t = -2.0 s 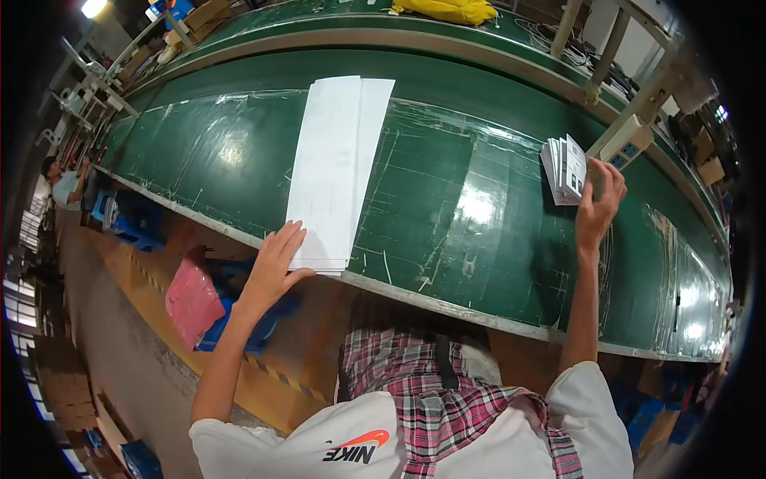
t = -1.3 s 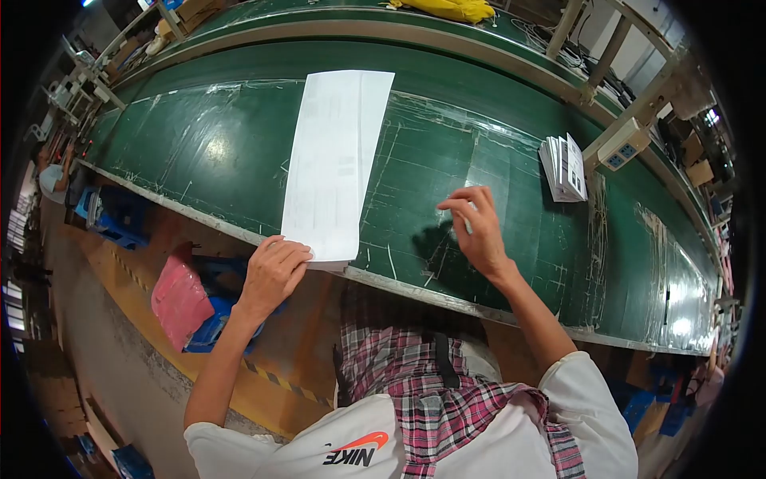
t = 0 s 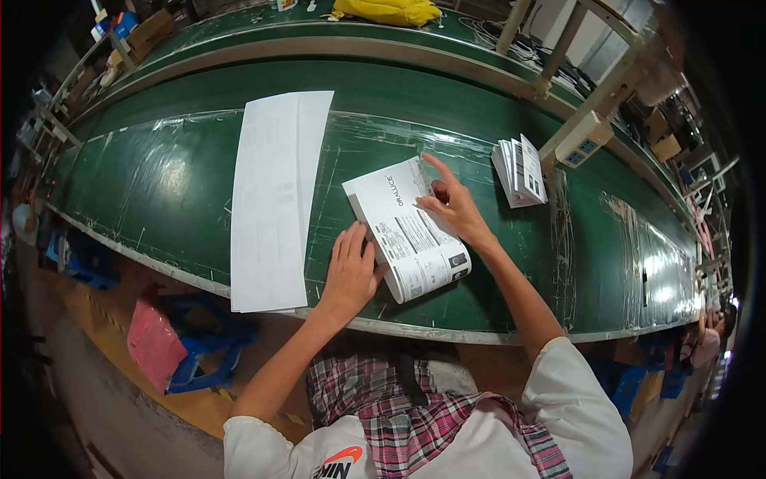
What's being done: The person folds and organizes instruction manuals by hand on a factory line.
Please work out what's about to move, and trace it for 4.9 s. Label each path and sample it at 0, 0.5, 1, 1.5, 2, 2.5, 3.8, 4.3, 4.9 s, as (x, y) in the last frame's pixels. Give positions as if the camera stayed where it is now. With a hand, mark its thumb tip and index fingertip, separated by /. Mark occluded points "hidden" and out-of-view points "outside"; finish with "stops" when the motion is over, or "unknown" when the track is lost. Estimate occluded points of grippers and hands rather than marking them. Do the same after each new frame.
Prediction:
left hand: (381, 266)/(371, 238) (379, 270)/(369, 241) (380, 269)/(369, 240) (372, 237)/(366, 208) (388, 250)/(371, 210) (388, 252)/(373, 211) (389, 251)/(373, 212) (390, 250)/(372, 211) (409, 271)/(432, 260)
right hand: (420, 202)/(423, 165) (408, 197)/(398, 186) (407, 199)/(399, 188) (407, 199)/(396, 186) (407, 200)/(397, 185) (407, 199)/(399, 182) (409, 196)/(402, 175) stops

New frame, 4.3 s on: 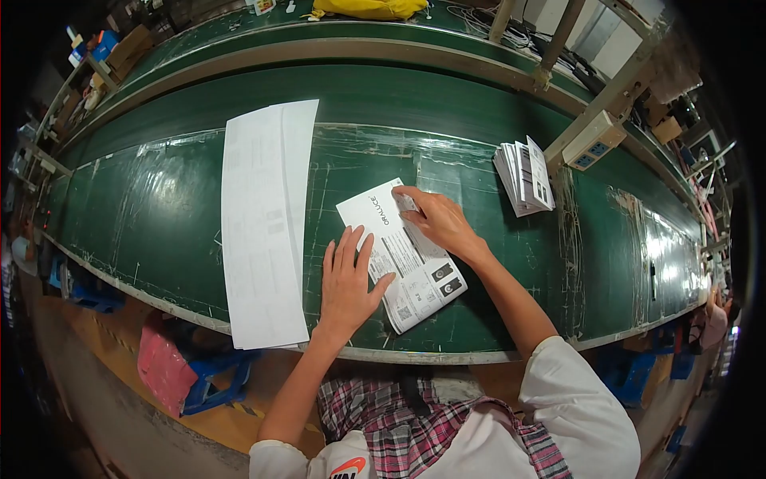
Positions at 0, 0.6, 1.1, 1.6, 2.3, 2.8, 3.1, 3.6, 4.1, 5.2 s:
left hand: (391, 276)/(369, 236) (412, 298)/(435, 286) (415, 307)/(454, 298) (415, 308)/(458, 298) (418, 308)/(461, 299) (417, 305)/(461, 296) (420, 308)/(462, 297) (420, 314)/(459, 299) (370, 359)/(389, 339) (408, 334)/(411, 322)
right hand: (406, 215)/(398, 191) (405, 216)/(400, 191) (407, 213)/(399, 193) (409, 213)/(401, 198) (411, 211)/(403, 200) (405, 209)/(400, 195) (409, 211)/(403, 197) (415, 235)/(409, 221) (418, 233)/(412, 224) (444, 282)/(443, 258)

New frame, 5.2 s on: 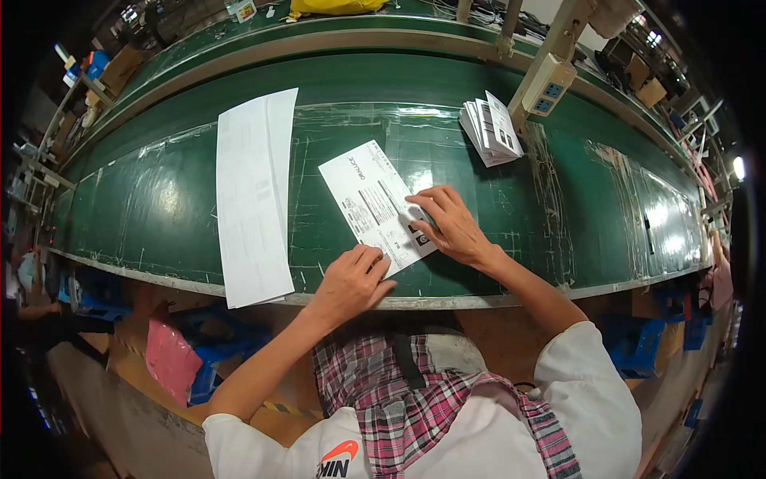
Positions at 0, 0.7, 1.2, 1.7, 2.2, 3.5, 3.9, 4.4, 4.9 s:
white printed instruction sheet: (378, 207) (374, 203) (386, 231) (395, 243) (389, 237) (397, 264) stops
left hand: (385, 278)/(386, 263) (325, 228)/(338, 238) (352, 211)/(357, 200) (358, 264)/(376, 254) (360, 275)/(365, 255) (362, 270)/(374, 260) (368, 274)/(374, 258) (361, 266)/(366, 250) (360, 266)/(365, 234)
right hand: (415, 225)/(410, 201) (425, 240)/(410, 232) (432, 267)/(419, 259) (427, 253)/(417, 245) (399, 222)/(396, 213) (431, 247)/(418, 233) (414, 251)/(403, 241) (412, 250)/(391, 239) (405, 245)/(390, 228)

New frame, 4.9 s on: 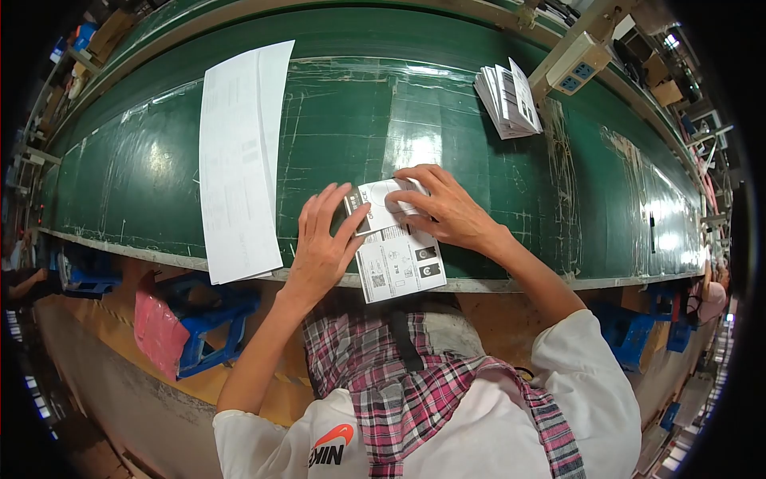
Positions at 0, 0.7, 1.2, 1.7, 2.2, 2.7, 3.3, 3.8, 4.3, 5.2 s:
white printed instruction sheet: (395, 241) (394, 245) (392, 238) (395, 249) (398, 255) stops
left hand: (358, 240)/(366, 205) (347, 211)/(349, 179) (345, 193)/(343, 182) (343, 215)/(359, 205) (377, 270)/(381, 247) (378, 270)/(382, 236) (378, 270)/(381, 247) (377, 270)/(380, 253) (377, 268)/(380, 253) (373, 251)/(377, 226)
right hand: (409, 218)/(394, 199) (412, 193)/(392, 176) (412, 182)/(408, 166) (429, 205)/(415, 205) (430, 218)/(415, 214) (428, 242)/(408, 234) (429, 242)/(410, 237) (427, 243)/(411, 238) (433, 252)/(412, 237) (401, 226)/(380, 206)

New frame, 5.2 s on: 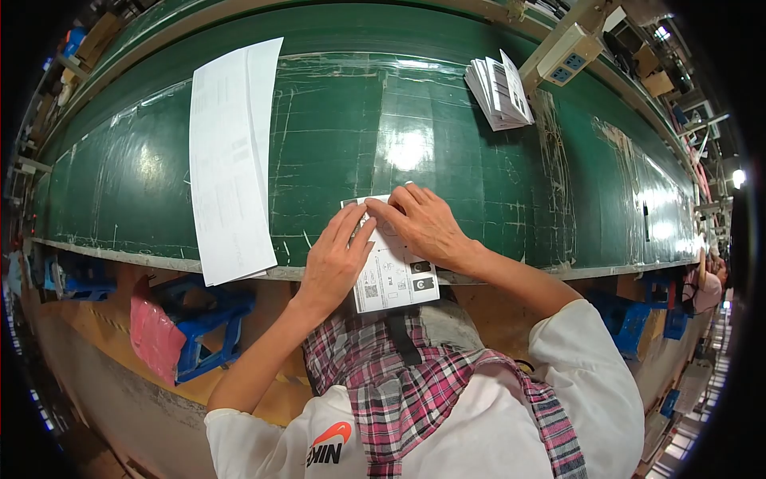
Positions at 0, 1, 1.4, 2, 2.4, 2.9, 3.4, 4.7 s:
white printed instruction sheet: (393, 253) (396, 252) (396, 253) (391, 265) (387, 280) (366, 200) (359, 190) (382, 224)
left hand: (367, 245)/(370, 221) (366, 245)/(371, 218) (366, 244)/(371, 217) (359, 257)/(366, 230) (351, 285)/(361, 256) (329, 225)/(335, 219) (331, 204)/(339, 195) (370, 223)/(372, 207)
right hand: (395, 220)/(374, 201) (444, 225)/(440, 187) (414, 236)/(396, 204) (457, 285)/(412, 256) (427, 280)/(408, 275) (415, 192)/(401, 176) (398, 189)/(382, 182) (409, 194)/(401, 177)

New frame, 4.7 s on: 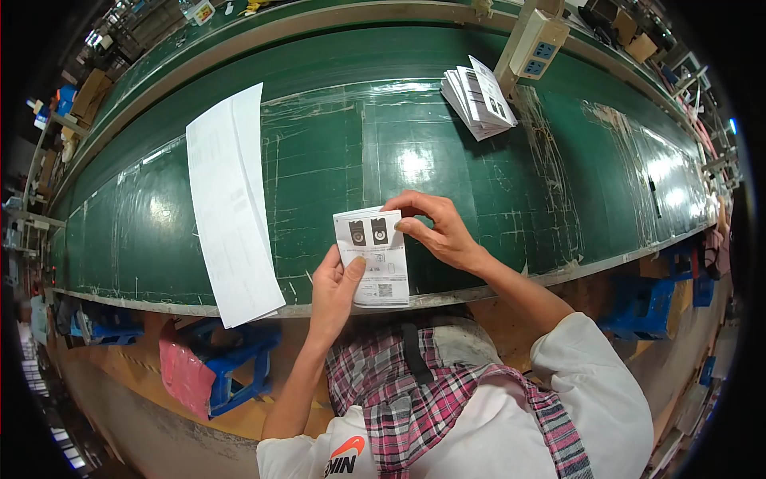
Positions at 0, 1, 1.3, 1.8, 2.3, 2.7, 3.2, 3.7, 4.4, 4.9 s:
white printed instruction sheet: (372, 257) (375, 283) (374, 282) (371, 285) (384, 265) (363, 236) (336, 201) (342, 189) (390, 156) (493, 95)
left hand: (361, 258)/(363, 241) (343, 268)/(357, 257) (339, 270)/(352, 260) (341, 267)/(356, 265) (364, 258)/(361, 274) (318, 236)/(324, 237) (275, 186)/(284, 179) (313, 186)/(322, 195) (378, 167)/(375, 158) (462, 83)/(461, 65)
right hand: (393, 226)/(384, 210) (389, 237)/(368, 225) (384, 244)/(372, 227) (378, 252)/(376, 244) (372, 218)/(374, 222) (382, 182)/(382, 191) (341, 191)/(346, 194) (358, 165)/(355, 178) (405, 130)/(397, 132) (522, 99)/(513, 91)

